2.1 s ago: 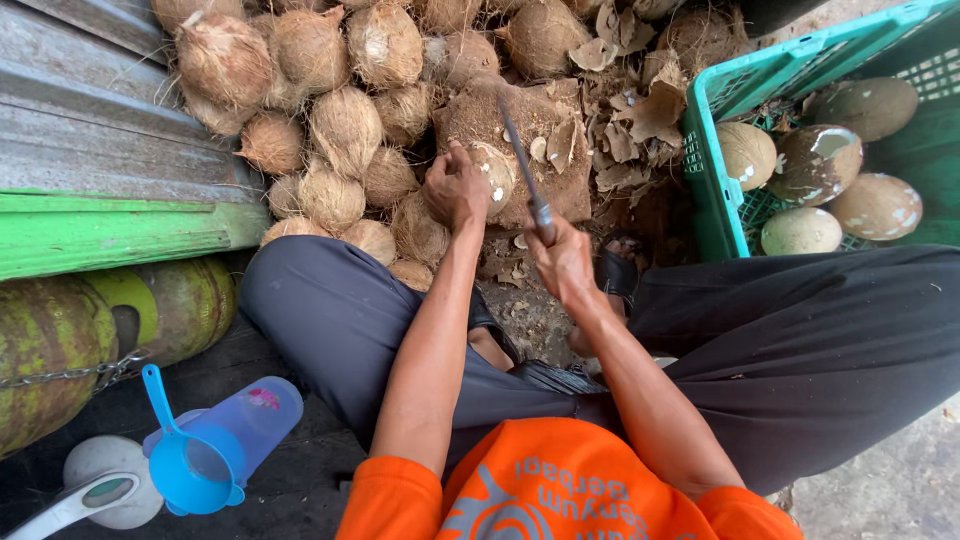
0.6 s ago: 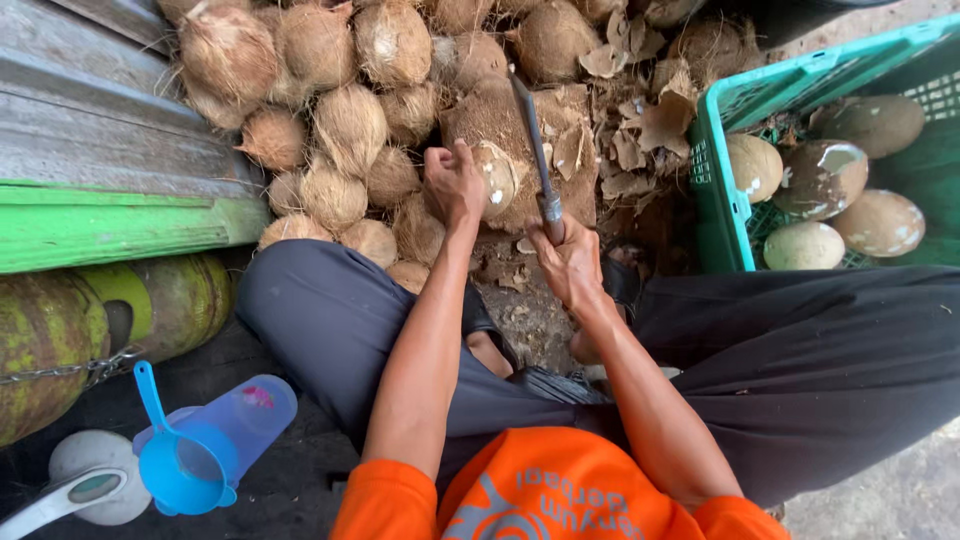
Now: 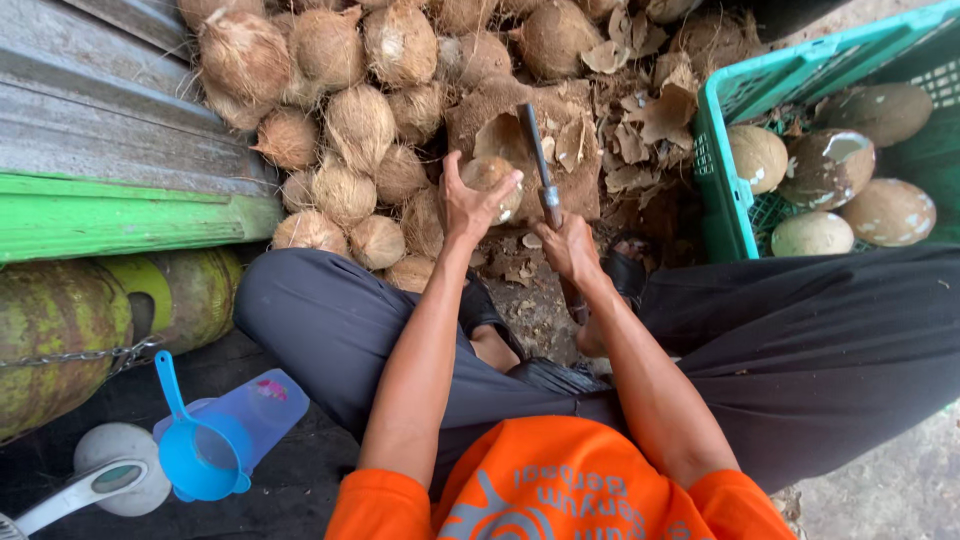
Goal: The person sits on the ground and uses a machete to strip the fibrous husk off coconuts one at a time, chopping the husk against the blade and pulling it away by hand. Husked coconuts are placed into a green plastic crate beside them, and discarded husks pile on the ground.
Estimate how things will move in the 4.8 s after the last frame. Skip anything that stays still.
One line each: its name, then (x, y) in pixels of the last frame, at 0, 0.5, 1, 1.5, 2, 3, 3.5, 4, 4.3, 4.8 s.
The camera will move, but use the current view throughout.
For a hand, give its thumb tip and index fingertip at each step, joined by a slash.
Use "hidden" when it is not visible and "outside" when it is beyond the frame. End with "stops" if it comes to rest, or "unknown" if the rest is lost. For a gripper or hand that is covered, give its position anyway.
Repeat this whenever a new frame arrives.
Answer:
machete: (543, 174) (553, 201) (555, 172) (534, 157) (609, 160) (552, 199) (563, 175) (562, 173) (558, 163) (576, 146)
smooth shelled coconut with white patches: (490, 189) (541, 151) (805, 118) stops
round fibrous coconut: (309, 240) (309, 240) (309, 240) (309, 240) (309, 240) (309, 240) (315, 248) (315, 248) (340, 205) (472, 164)
curved coconut shell piece: (499, 141) (499, 141) (499, 141) (499, 141) (669, 92) (631, 81) stops
left hand: (516, 177)/(461, 151) (562, 140)/(519, 118) (766, 137)/(722, 93) (431, 210)/(412, 205) (442, 115)/(377, 69) (407, 93)/(389, 41) (332, 227)/(297, 213) (341, 258)/(296, 230) (348, 207)/(311, 195) (480, 153)/(436, 126)
right hand: (535, 220)/(545, 235) (526, 219)/(534, 233) (532, 217)/(542, 230) (516, 215)/(528, 231) (571, 208)/(579, 225) (539, 243)/(550, 253) (549, 224)/(560, 236) (550, 224)/(559, 234) (541, 214)/(552, 224) (562, 202)/(569, 201)

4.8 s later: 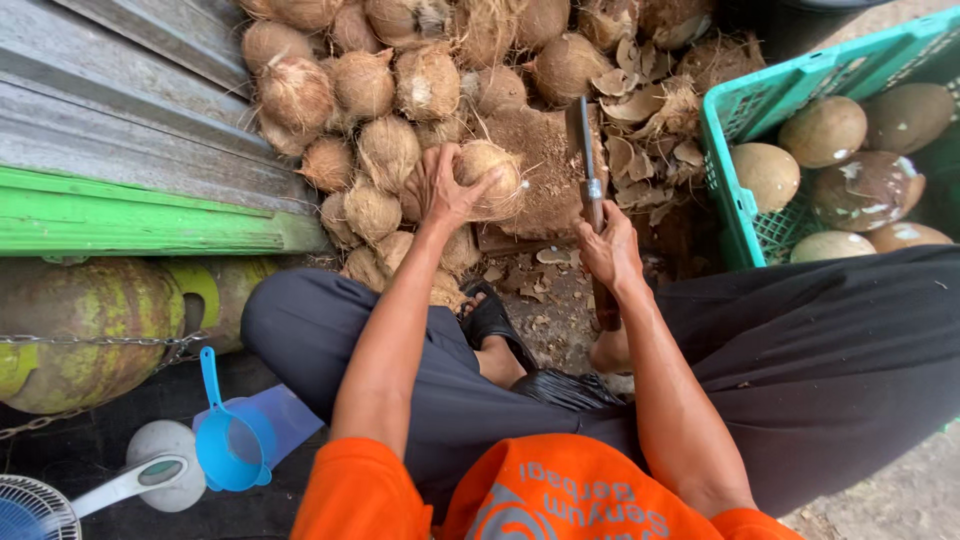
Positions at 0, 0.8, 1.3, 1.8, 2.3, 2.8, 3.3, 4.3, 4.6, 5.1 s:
machete: (590, 165) (568, 182) (598, 172) (625, 168) (617, 183) (636, 167) (633, 132) (633, 153) (584, 189) (595, 186)
round fibrous coconut: (486, 180) (444, 172) (433, 180) stops
pointed brown fibrous coconut: (363, 270) (363, 270) (363, 270) (334, 297) (332, 301) (237, 162) (531, 177) (521, 180) stops
left hand: (499, 174)/(460, 151) (447, 155)/(389, 147) (335, 286)/(326, 292) (390, 312)/(327, 297) (374, 307)/(329, 304) (298, 170)/(240, 125) (550, 205)/(516, 140) (513, 160)/(507, 160) stops
right hand: (576, 218)/(584, 218) (564, 236)/(571, 229) (586, 226)/(596, 225) (615, 236)/(621, 229) (602, 237)/(611, 246) (625, 214)/(643, 214) (609, 196)/(617, 202) (593, 217)/(598, 240) (573, 240)/(584, 258) (579, 234)/(590, 253)

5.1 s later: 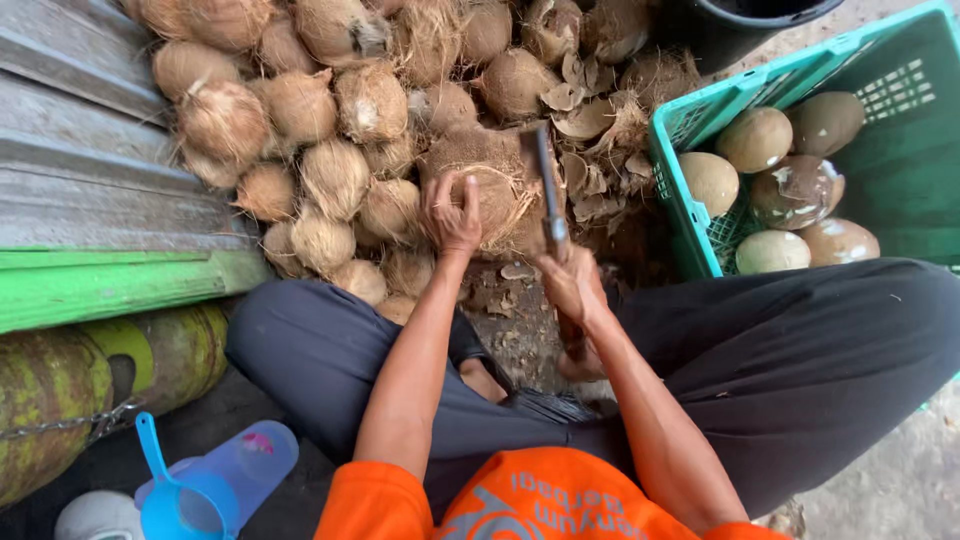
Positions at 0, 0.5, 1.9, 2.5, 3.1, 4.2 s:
machete: (550, 198) (529, 211) (558, 181) (544, 184) (556, 155) (525, 219)
left hand: (470, 177)/(461, 172) (485, 188)/(458, 172) (456, 179)/(455, 189) (469, 175)/(446, 169) (461, 168)/(439, 166) (456, 173)/(438, 183)
right hand: (539, 247)/(552, 264) (527, 264)/(537, 281) (530, 253)/(530, 262) (533, 236)/(544, 240) (544, 233)/(552, 244) (526, 259)/(533, 274)

